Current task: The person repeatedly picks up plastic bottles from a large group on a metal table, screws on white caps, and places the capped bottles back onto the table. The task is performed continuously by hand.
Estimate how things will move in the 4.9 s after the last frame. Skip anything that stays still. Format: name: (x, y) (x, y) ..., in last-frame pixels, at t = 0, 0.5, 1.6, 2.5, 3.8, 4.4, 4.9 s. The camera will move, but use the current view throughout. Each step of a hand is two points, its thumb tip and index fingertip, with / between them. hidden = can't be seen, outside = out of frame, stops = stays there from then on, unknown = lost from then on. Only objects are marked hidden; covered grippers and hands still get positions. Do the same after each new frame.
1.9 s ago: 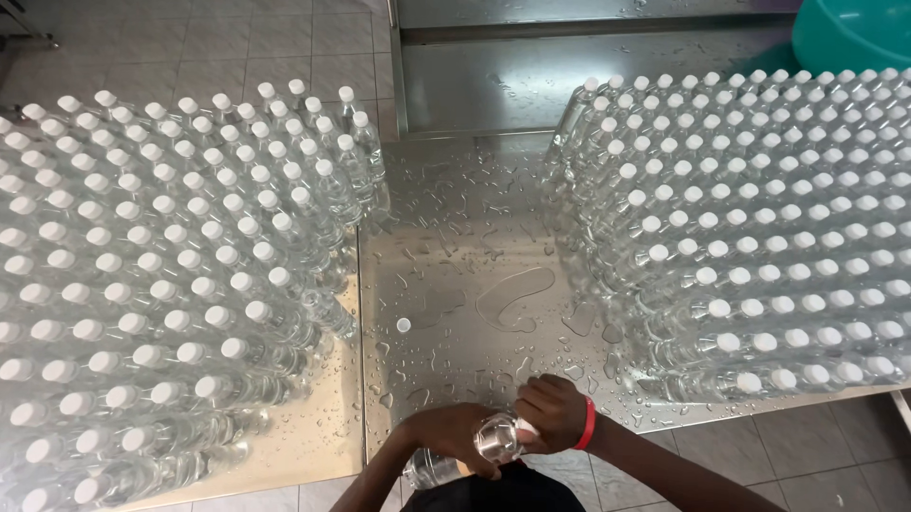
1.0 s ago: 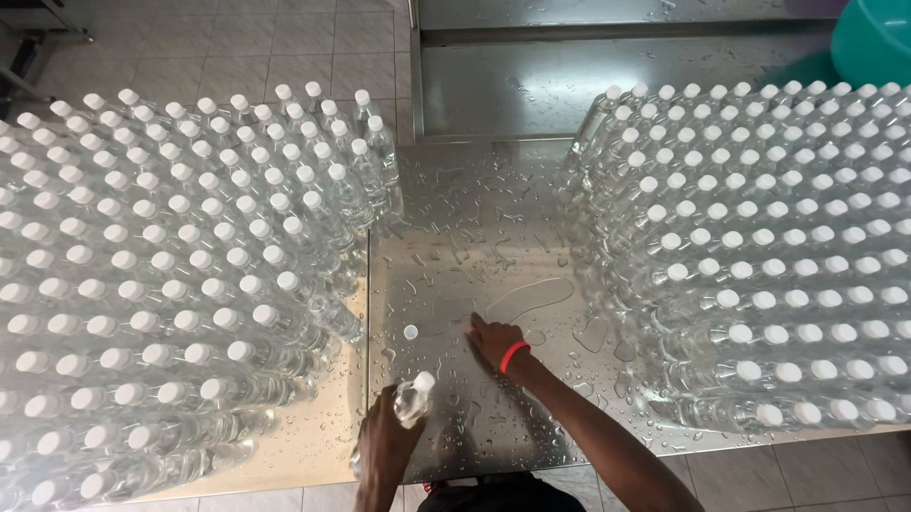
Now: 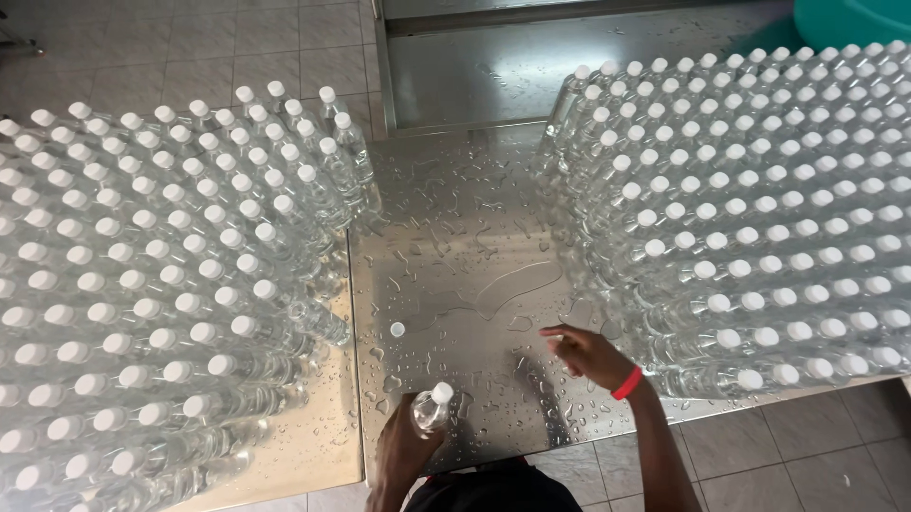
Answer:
clear plastic bottle with white cap: (428, 412) (515, 391) (648, 298) stops
clear plastic bottle with white cap: (242, 400) (242, 400) (242, 400) (251, 421) (416, 400) (438, 433) (454, 442)
left hand: (446, 441)/(425, 404) (529, 423)/(519, 379) (426, 443)/(415, 410) (279, 407)/(229, 417) (447, 403)/(434, 385) (445, 469)/(437, 434) (466, 482)/(463, 441)
right hand: (554, 353)/(541, 344) (527, 401)/(530, 376) (637, 300)/(687, 289) (414, 441)/(404, 408) (430, 441)/(428, 391) (456, 402)/(496, 423) (509, 428)/(495, 409)

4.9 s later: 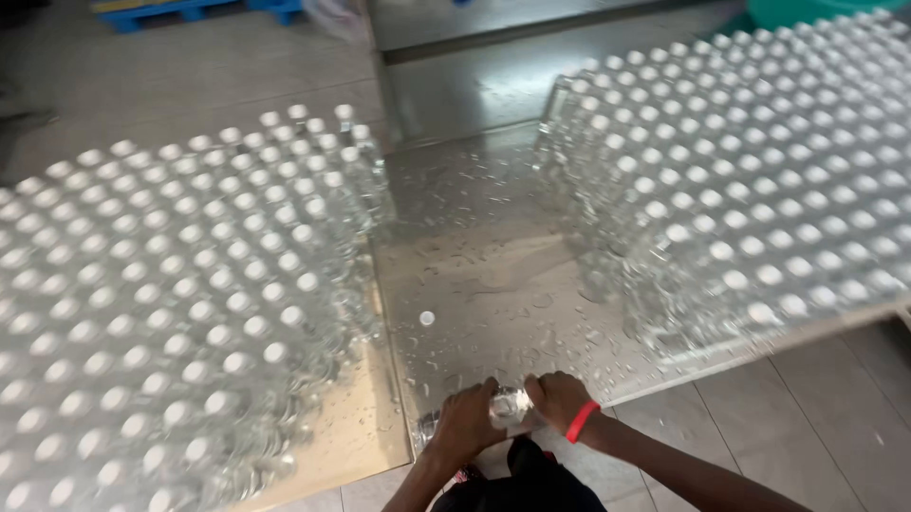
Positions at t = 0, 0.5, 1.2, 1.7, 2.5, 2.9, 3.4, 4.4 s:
clear plastic bottle with white cap: (491, 412) (558, 429) (641, 392) (676, 300) hidden hidden hidden (660, 280)
clear plastic bottle with white cap: (307, 361) (307, 361) (307, 361) (307, 361) (307, 361) (307, 361) (351, 391) (507, 333)
left hand: (508, 444)/(500, 408) (560, 463)/(570, 437) (651, 428)/(634, 397) (587, 398)/(557, 357) (392, 449)/(369, 428) (340, 484)/(318, 468) (366, 503)/(348, 482) (433, 430)/(423, 410)
right hand: (540, 398)/(525, 381) (590, 409)/(600, 426) (643, 386)/(657, 389) (662, 289)/(673, 284) (551, 382)/(547, 361) (327, 402)/(335, 355) (352, 417)/(362, 380) (498, 332)/(500, 340)

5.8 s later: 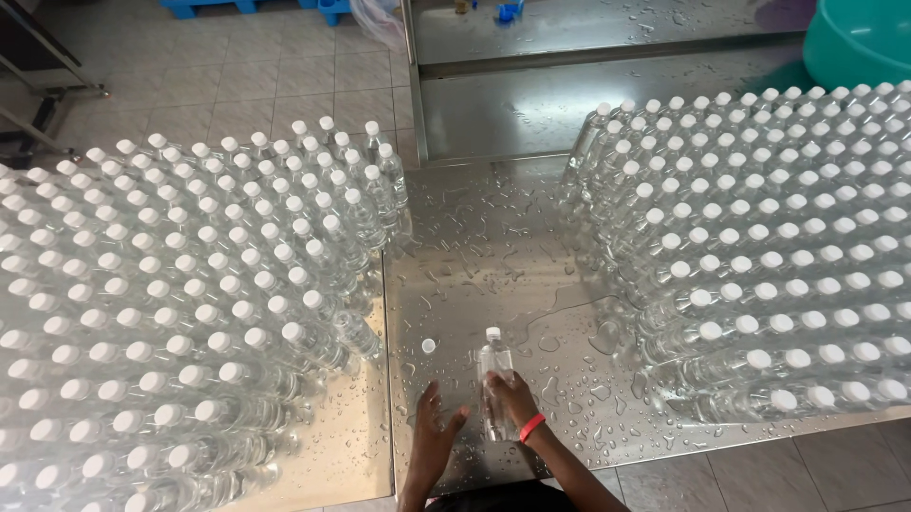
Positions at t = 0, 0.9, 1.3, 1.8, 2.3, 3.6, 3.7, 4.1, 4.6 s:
clear plastic bottle with white cap: (497, 384) (494, 403) (498, 439) (544, 425) (579, 399) (691, 367) stops
clear plastic bottle with white cap: (323, 348) (323, 348) (323, 348) (323, 348) (323, 348) (323, 348) (323, 348) (323, 348) (330, 381)
left hand: (468, 416)/(436, 387) (502, 439)/(493, 403) (500, 481)/(507, 444) (525, 474)/(531, 443) (551, 432)/(591, 405) (432, 468)/(408, 439) (420, 487)/(396, 456) outside outside/(349, 489)
right hand: (487, 379)/(486, 380) (518, 407)/(517, 384) (521, 460)/(529, 420) (553, 429)/(561, 412) (613, 427)/(627, 463) (434, 391)/(439, 369) (381, 386)/(387, 381) (309, 378)/(341, 334) (307, 399)/(336, 354)

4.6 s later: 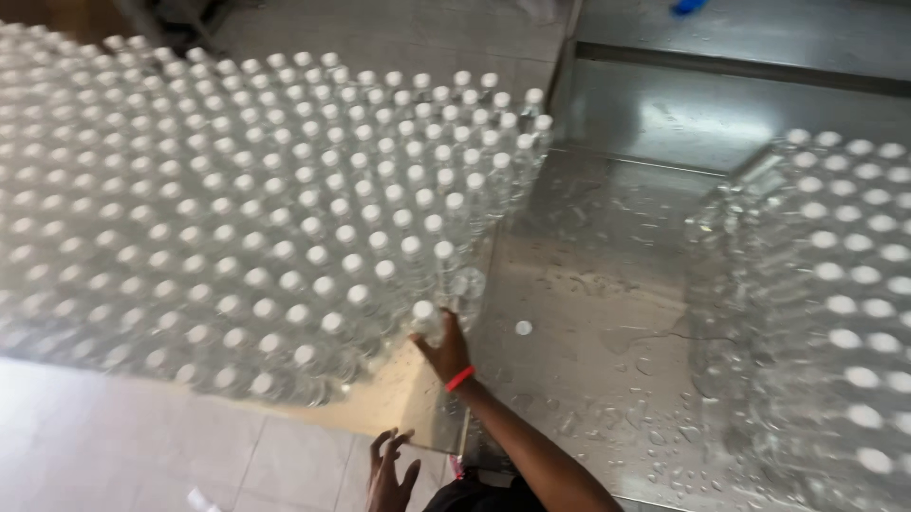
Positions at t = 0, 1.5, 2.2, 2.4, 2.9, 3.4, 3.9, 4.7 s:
clear plastic bottle with white cap: (431, 331) (618, 375) (599, 386) (591, 388) (603, 405) (615, 448) (640, 484) (698, 503)
left hand: (422, 464)/(414, 433) (619, 406)/(591, 351) (588, 420)/(557, 376) (628, 424)/(588, 373) (596, 435)/(591, 393) (600, 484)/(599, 451) outside/(641, 501) outside/(677, 505)
right hand: (407, 340)/(439, 307) (579, 395)/(607, 373) (569, 405)/(585, 380) (554, 424)/(590, 381) (631, 418)/(628, 394) (625, 468)/(646, 441) outside/(690, 497) (740, 510)/outside

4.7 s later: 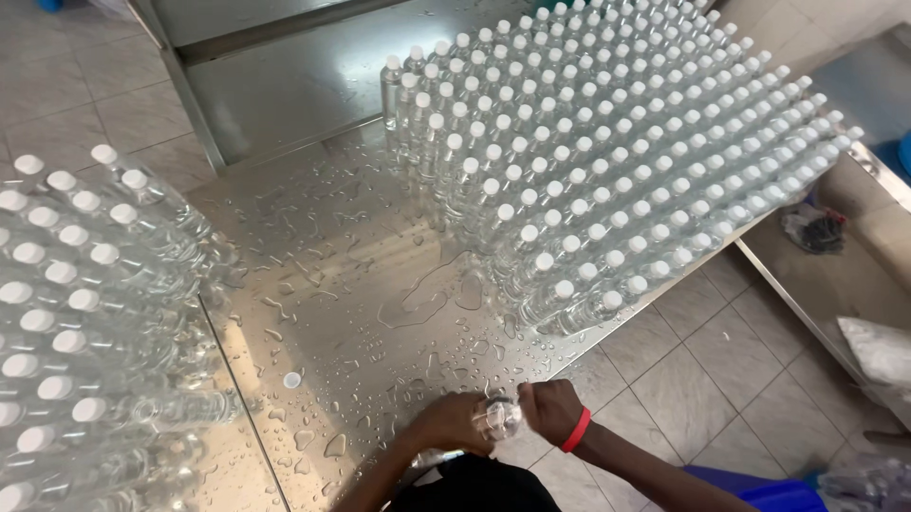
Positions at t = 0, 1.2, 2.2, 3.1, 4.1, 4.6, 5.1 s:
clear plastic bottle with white cap: (491, 422) (563, 329) stops
clear plastic bottle with white cap: outside outside outside (351, 415) (378, 352) (373, 369) (369, 369)
left hand: (491, 460)/(493, 423) (370, 479)/(349, 448) outside (319, 503)/(305, 467) (355, 474)/(348, 447) (354, 490)/(347, 463) (348, 493)/(342, 467)
right hand: (524, 394)/(538, 414) (555, 343)/(573, 322) outside (350, 417)/(359, 393) (378, 392)/(392, 326) (368, 362)/(370, 355) (364, 398)/(378, 347)

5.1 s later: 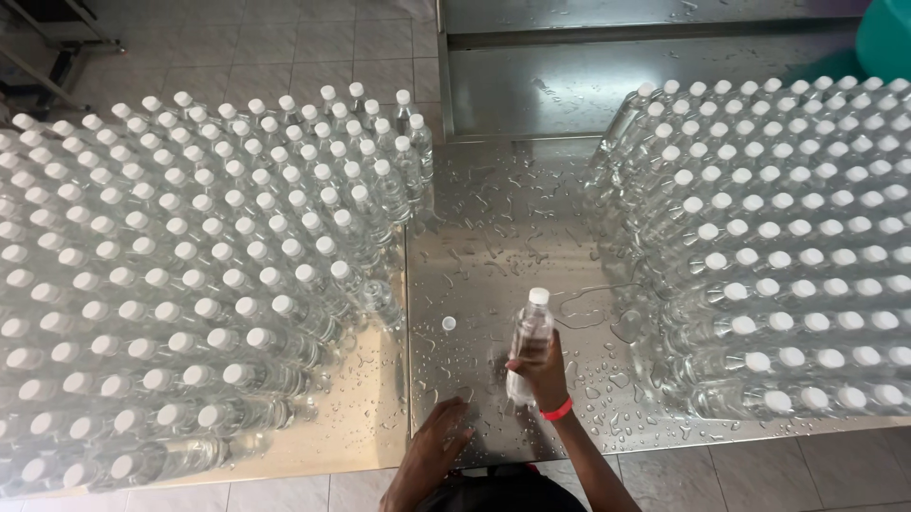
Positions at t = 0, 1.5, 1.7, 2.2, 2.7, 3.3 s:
clear plastic bottle with white cap: (531, 346) (487, 429) (482, 467) (493, 446) (491, 455) (515, 408)
left hand: (471, 439)/(471, 417) (485, 479)/(493, 440) outside/(512, 462) (500, 488)/(517, 435) (502, 505)/(512, 479) (529, 418)/(537, 396)
right hand: (507, 370)/(532, 334) (512, 428)/(533, 431) (515, 496)/(519, 449) (521, 470)/(529, 422) (527, 480)/(547, 434) (565, 404)/(584, 444)

